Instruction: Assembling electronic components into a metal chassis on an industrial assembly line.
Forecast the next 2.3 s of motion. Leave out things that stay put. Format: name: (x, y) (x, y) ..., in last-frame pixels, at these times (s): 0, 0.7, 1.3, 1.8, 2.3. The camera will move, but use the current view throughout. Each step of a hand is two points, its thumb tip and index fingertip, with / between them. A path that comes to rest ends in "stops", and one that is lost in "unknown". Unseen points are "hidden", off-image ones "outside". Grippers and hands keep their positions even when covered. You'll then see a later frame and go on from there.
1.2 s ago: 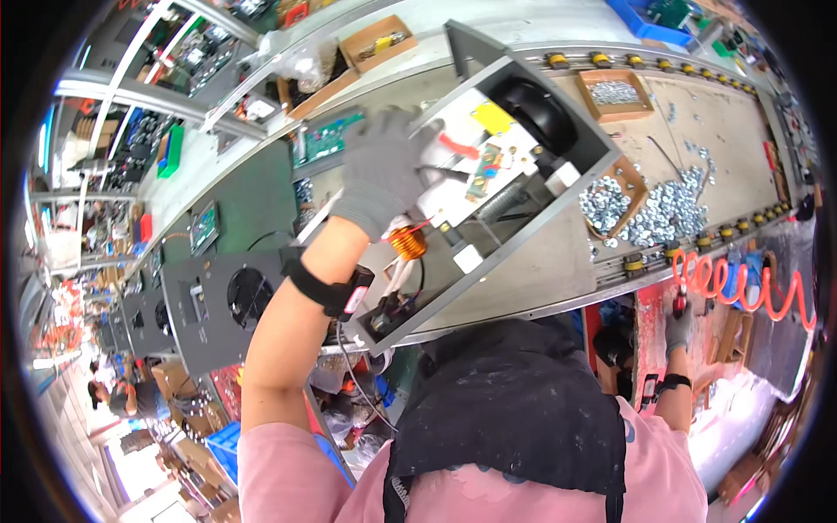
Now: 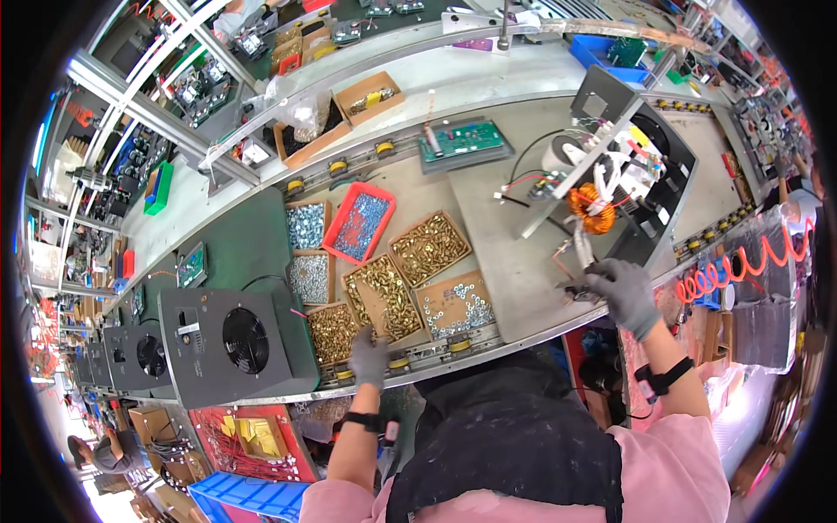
open metal chassis with wiring and copper coil: (615, 177) (670, 145) (688, 150) (708, 175) (708, 175)
gray conveyor pallet: (523, 248) (607, 192) (633, 197) (660, 176) (660, 176)
left hand: (380, 339)/(368, 329) (504, 155)/(496, 153) (545, 202)/(533, 196) (319, 369)/(298, 370) (313, 312)/(290, 306)
right hand: (603, 289)/(593, 282) (675, 251)/(670, 236) (703, 237)/(700, 223) (628, 222)/(629, 197) (545, 314)/(534, 297)

